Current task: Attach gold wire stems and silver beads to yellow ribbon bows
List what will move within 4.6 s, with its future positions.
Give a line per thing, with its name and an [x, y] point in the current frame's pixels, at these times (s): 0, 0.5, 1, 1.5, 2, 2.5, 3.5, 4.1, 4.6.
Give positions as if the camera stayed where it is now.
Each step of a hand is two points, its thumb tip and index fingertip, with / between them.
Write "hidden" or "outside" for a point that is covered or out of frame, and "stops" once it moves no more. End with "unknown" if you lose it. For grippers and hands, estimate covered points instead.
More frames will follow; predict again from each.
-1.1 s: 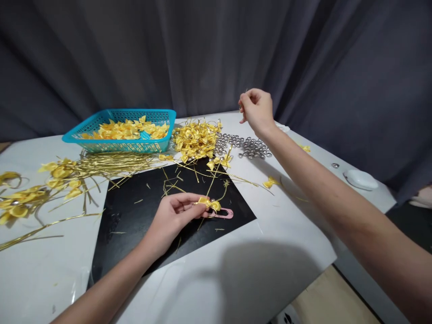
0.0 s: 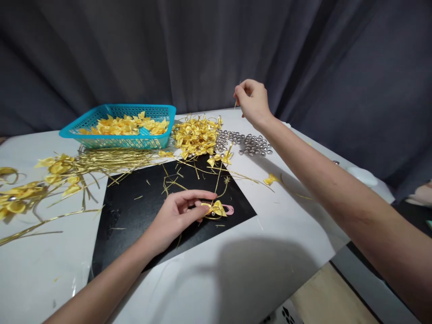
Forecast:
yellow ribbon bow with silver bead: [213, 209] [213, 208] [203, 199] [203, 196] [204, 197] [207, 201] [211, 211] stops
pink thread snips: [224, 211] [224, 211] [215, 207] [235, 187] [239, 191] [234, 196] [226, 206] stops
thin gold thread: [224, 151] [227, 176] [218, 175] stops
left hand: [213, 206]/[216, 197] [216, 212]/[217, 196] [205, 202]/[207, 185] [205, 198]/[207, 182] [206, 199]/[207, 182] [210, 204]/[212, 186] [214, 215]/[221, 194] [215, 217]/[221, 196] [213, 218]/[219, 192]
right hand: [238, 87]/[236, 96] [231, 132]/[233, 138] [211, 211]/[212, 206] [235, 186]/[245, 196] [236, 208]/[250, 202] [233, 201]/[257, 210] [225, 206]/[248, 215] stops

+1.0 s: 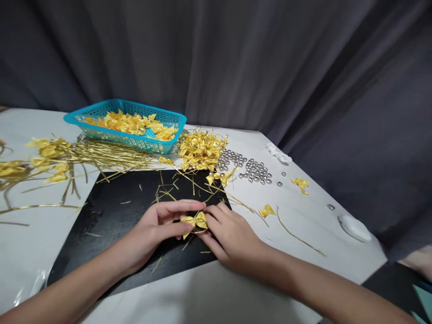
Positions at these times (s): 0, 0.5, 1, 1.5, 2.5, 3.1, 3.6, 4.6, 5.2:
yellow ribbon bow with silver bead: [194, 221] [195, 217] [196, 218] [198, 223] [200, 235] [200, 238] [198, 237] [213, 218] [218, 211]
pink thread snips: [205, 231] [231, 215] [234, 221] [228, 225] [218, 235] [216, 239] [216, 238] [206, 247] [206, 247]
left hand: [197, 224]/[202, 205] [198, 220]/[202, 201] [198, 221]/[203, 202] [201, 228]/[207, 206] [203, 241]/[214, 217] [203, 244]/[213, 219] [201, 244]/[212, 214] [198, 226]/[200, 214] [195, 225]/[211, 235]
right hand: [200, 233]/[201, 226] [231, 213]/[238, 225] [228, 238]/[243, 233] [227, 231]/[249, 245] [216, 234]/[239, 248] [214, 234]/[237, 249] [215, 235]/[239, 246] [219, 208]/[220, 217] [226, 202]/[227, 210]

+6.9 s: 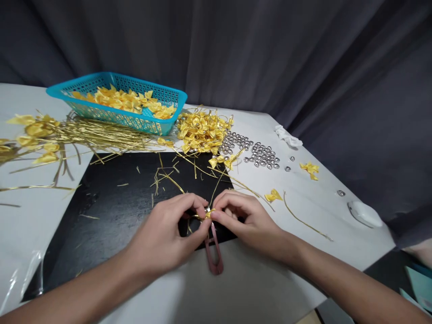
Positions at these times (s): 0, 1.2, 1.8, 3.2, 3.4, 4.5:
yellow ribbon bow with silver bead: [208, 214] [197, 190] [196, 192] [199, 200] stops
pink thread snips: [213, 243] [227, 249] [235, 211] [218, 215] [216, 214] [211, 211]
left hand: [209, 217]/[203, 223] [200, 192]/[198, 191] [199, 193]/[196, 194] [198, 205]/[191, 205] [199, 205]/[192, 205] [199, 206]/[183, 213]
right hand: [211, 211]/[214, 220] [233, 207]/[234, 219] [236, 202]/[235, 214] [207, 218]/[227, 231] [207, 218]/[228, 231] [208, 215]/[224, 235]

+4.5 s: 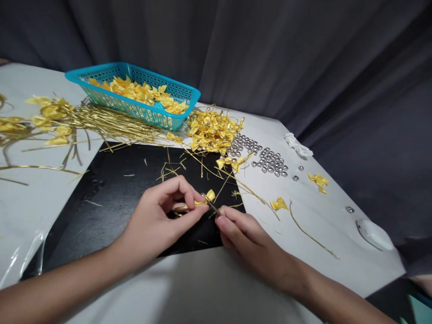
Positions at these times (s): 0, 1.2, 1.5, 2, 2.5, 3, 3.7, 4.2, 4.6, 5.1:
yellow ribbon bow with silver bead: [206, 199] [205, 195] [210, 201] [213, 208] [220, 211] [212, 215] stops
pink thread snips: [218, 212] [226, 227] [217, 224] [211, 253] stops
left hand: [206, 205]/[190, 210] [204, 199]/[186, 201] [209, 204]/[193, 204] [210, 210]/[196, 209] [210, 214]/[205, 214] [223, 220]/[221, 208] [216, 206]/[218, 197] [216, 206]/[213, 189] [218, 221]/[213, 195] [220, 210]/[212, 212]
right hand: [214, 215]/[229, 239] [217, 233]/[235, 239] [217, 218]/[218, 211] [225, 206]/[226, 214] [221, 208]/[225, 208] [223, 227]/[213, 225] [218, 216]/[219, 212] [213, 224]/[215, 212] [216, 215]/[214, 216] [220, 210]/[217, 208]

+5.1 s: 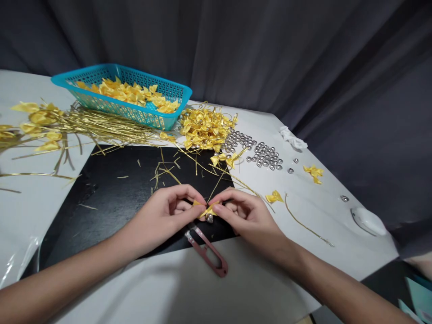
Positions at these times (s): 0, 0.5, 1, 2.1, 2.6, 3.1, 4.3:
left hand: [213, 206]/[206, 208] [208, 201]/[201, 202] [210, 205]/[214, 198] [209, 211]/[216, 201] [206, 215]/[217, 202] [204, 215]/[214, 198] [205, 214]/[214, 200]
right hand: [212, 206]/[210, 204] [206, 208]/[210, 221] [208, 207]/[208, 224] [209, 211]/[215, 230] [210, 206]/[214, 228] [211, 201]/[209, 230] [209, 208]/[212, 223]

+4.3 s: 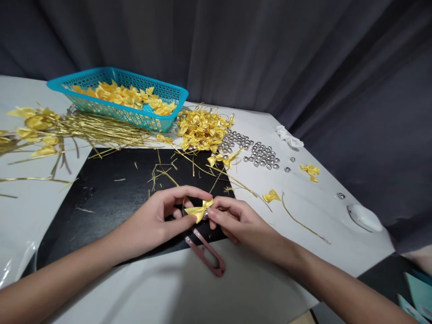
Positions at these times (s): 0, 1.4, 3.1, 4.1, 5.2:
yellow ribbon bow with silver bead: [202, 211] [206, 218] [200, 158] [191, 154] [189, 155]
left hand: [202, 215]/[211, 200] [199, 210]/[211, 204] [193, 153]/[195, 150] [183, 145]/[185, 142] [186, 150]/[188, 146]
right hand: [205, 208]/[209, 224] [209, 208]/[209, 215] [202, 143]/[191, 146] [194, 147]/[188, 148] [191, 150]/[185, 151]

